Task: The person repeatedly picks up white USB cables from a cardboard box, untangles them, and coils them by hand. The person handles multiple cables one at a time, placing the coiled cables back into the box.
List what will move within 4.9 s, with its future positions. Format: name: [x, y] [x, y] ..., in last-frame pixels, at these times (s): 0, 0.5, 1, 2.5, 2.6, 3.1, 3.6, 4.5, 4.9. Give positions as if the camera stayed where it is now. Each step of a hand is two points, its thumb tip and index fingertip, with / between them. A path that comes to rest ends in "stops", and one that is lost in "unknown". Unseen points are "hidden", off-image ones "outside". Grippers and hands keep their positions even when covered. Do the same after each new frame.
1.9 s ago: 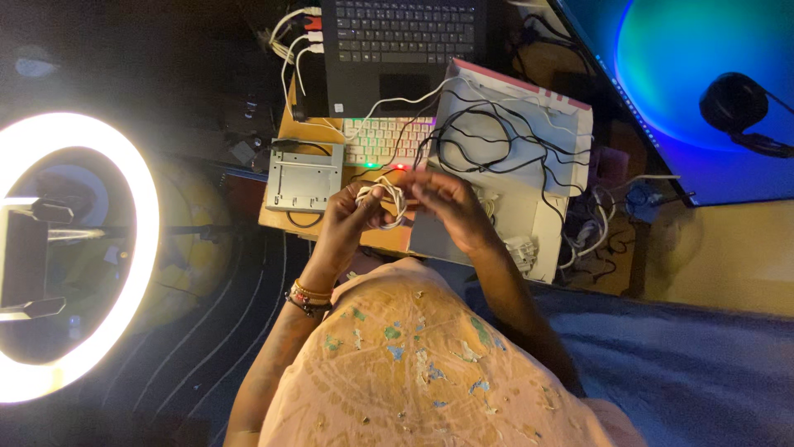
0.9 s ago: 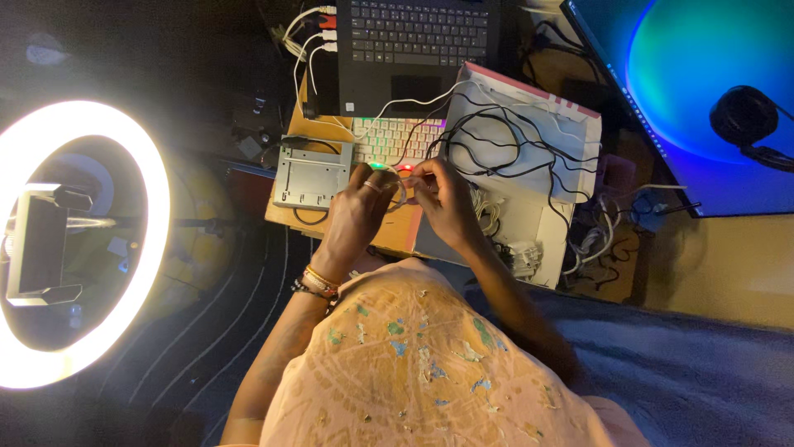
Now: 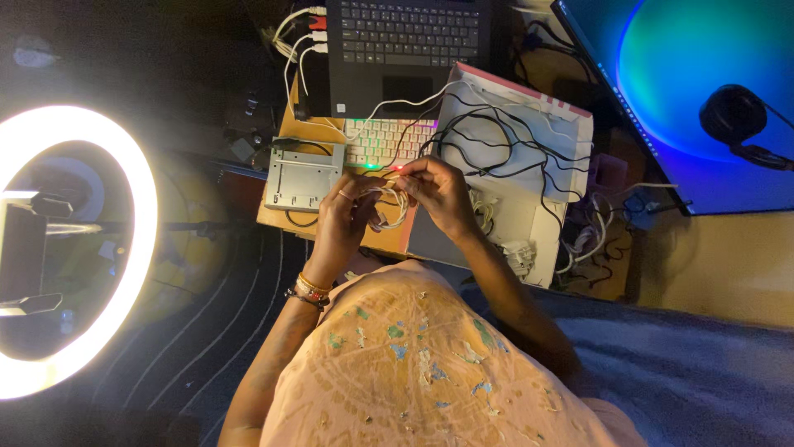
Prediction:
left hand: [377, 195]/[383, 184] [385, 194]/[377, 184] [398, 209]/[406, 193] [380, 180]/[376, 185] [382, 183]/[383, 188] [387, 204]/[390, 186] [369, 192]/[386, 177] [341, 180]/[348, 198] [363, 188]/[363, 193]
right hand: [402, 181]/[403, 177] [400, 205]/[400, 205] [417, 204]/[408, 205] [410, 219]/[402, 211] [412, 209]/[406, 202] [410, 198]/[406, 179] [413, 197]/[402, 196] [415, 201]/[408, 200] [402, 213]/[397, 209]

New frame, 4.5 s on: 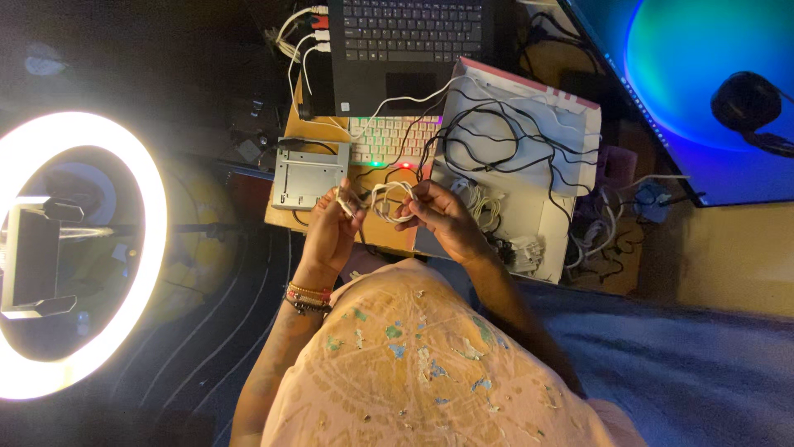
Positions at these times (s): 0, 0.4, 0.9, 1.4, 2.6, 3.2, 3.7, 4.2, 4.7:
left hand: [341, 181]/[348, 200] [362, 189]/[363, 194] [376, 205]/[379, 192] [385, 215]/[384, 196] [345, 204]/[347, 207] [325, 199]/[343, 207] [372, 207]/[364, 183] [368, 200]/[367, 194] [375, 213]/[382, 214]
right hand: [414, 202]/[407, 201] [402, 215]/[396, 210] [411, 200]/[407, 190] [397, 209]/[391, 195] [420, 201]/[410, 204] [411, 200]/[403, 201] [411, 199]/[407, 200] [401, 203]/[394, 201] [403, 192]/[407, 190]

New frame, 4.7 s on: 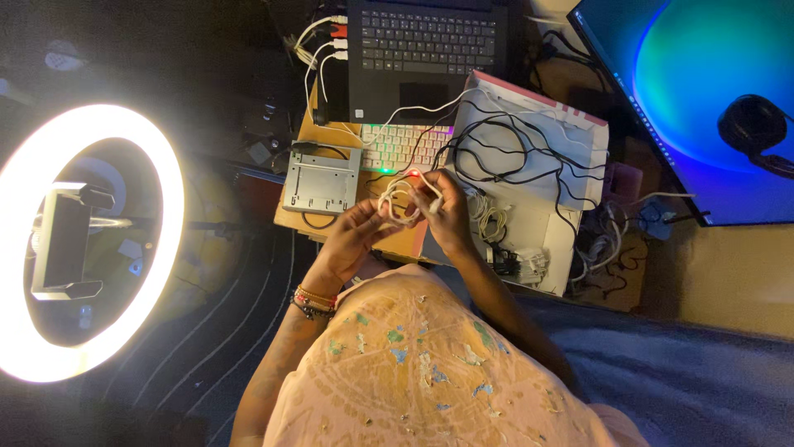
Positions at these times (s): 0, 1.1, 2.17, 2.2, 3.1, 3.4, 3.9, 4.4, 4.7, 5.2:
white USB cable: [403, 201] [385, 201] [367, 202] [368, 202] [377, 209] [380, 210] [400, 223] [417, 252] [403, 230] [395, 205]
left hand: [381, 210]/[388, 211] [388, 217]/[385, 213] [354, 193]/[368, 192] [354, 193]/[367, 192] [385, 202]/[388, 194] [375, 208]/[374, 192] [388, 224]/[395, 213] [419, 262]/[423, 243] [404, 241]/[401, 231] [379, 198]/[382, 195]
right hand: [410, 191]/[414, 189] [393, 209]/[388, 203] [442, 195]/[424, 180] [432, 200]/[416, 188] [393, 216]/[393, 200] [400, 208]/[392, 207] [402, 229]/[394, 208] [418, 265]/[390, 229] [400, 237]/[398, 220] [407, 216]/[409, 190]

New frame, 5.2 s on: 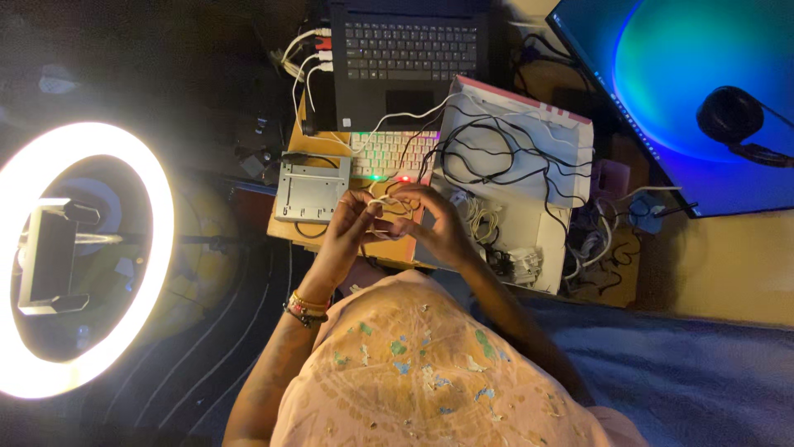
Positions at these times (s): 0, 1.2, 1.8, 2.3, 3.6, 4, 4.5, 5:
white USB cable: [386, 212] [391, 226] [401, 212] [393, 208] [384, 220] [381, 217] [386, 226] [401, 202]
left hand: [370, 206]/[373, 203] [372, 222]/[383, 238] [282, 208]/[297, 218] [300, 206]/[317, 203] [384, 225]/[377, 203] [356, 220]/[352, 214] [356, 222]/[366, 225] [282, 197]/[292, 188]
right hand: [399, 223]/[400, 198] [397, 216]/[394, 206] [427, 198]/[422, 187] [412, 193]/[402, 193] [395, 209]/[388, 207] [400, 203]/[389, 196] [398, 213]/[386, 215] [430, 195]/[416, 195]

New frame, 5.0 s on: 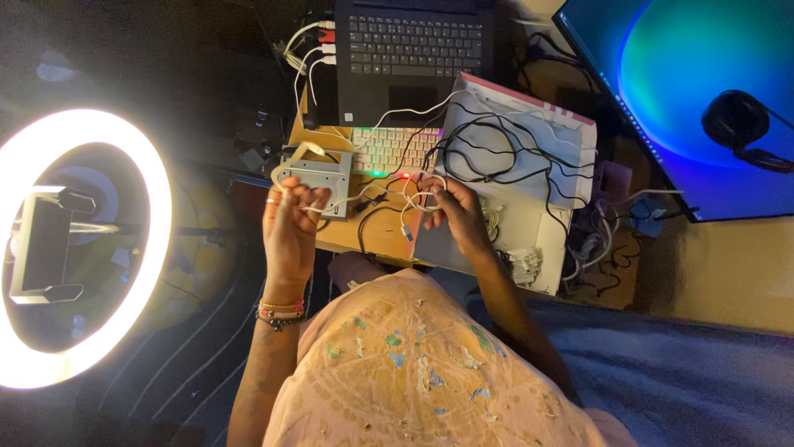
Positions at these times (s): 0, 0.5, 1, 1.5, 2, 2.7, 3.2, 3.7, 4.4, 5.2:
white USB cable: [407, 195] [388, 198] [384, 210] [386, 217] [387, 228] [394, 215] [395, 215] [388, 205] [383, 207] [383, 199]
left hand: [287, 189]/[297, 179] [376, 204]/[369, 190] [374, 218]/[378, 217] [376, 224]/[384, 226] [371, 229]/[376, 217] [368, 218]/[367, 204] [365, 228]/[370, 233] [295, 194]/[319, 183] [298, 202]/[327, 201] [350, 205]/[352, 200]
right hand: [437, 188]/[422, 189] [403, 213]/[391, 200] [396, 227]/[386, 199] [400, 228]/[389, 183] [389, 227]/[382, 221] [407, 200]/[402, 197] [411, 205]/[404, 200] [422, 194]/[413, 188] [421, 191]/[408, 184] [414, 198]/[410, 180]

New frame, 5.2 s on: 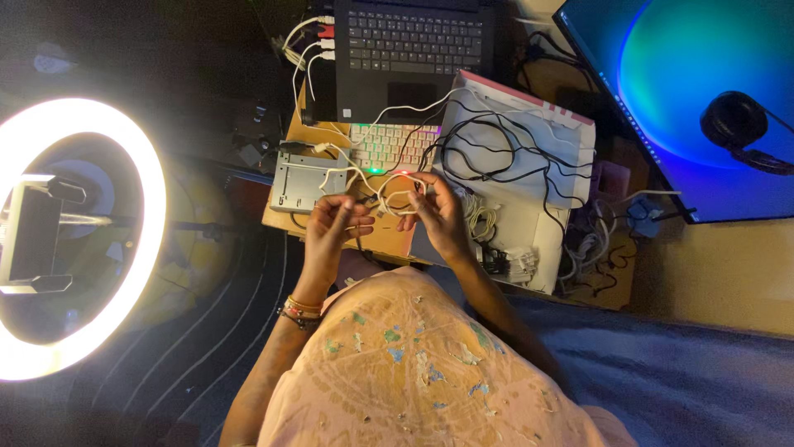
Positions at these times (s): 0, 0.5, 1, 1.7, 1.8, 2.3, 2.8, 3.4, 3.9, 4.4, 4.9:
white USB cable: [382, 196] [375, 209] [381, 214] [392, 223] [389, 214] [384, 202] [412, 210] [460, 195] [496, 190] [513, 215] [510, 162]
left hand: [349, 202]/[351, 197] [371, 210]/[366, 206] [373, 222]/[381, 225] [371, 208]/[368, 203] [376, 212]/[367, 208] [360, 212]/[353, 216] [347, 208]/[331, 209] [354, 174]/[351, 169] [463, 183]/[476, 179] [544, 188]/[572, 172] [422, 123]/[411, 123]
right hand: [413, 195]/[409, 177] [391, 221]/[382, 203] [395, 214]/[394, 176] [396, 228]/[389, 232] [400, 224]/[392, 227] [399, 214]/[397, 196] [506, 159]/[495, 151] [624, 210]/[622, 210] [612, 233]/[684, 232] [477, 266]/[465, 245] [625, 183]/[627, 180]

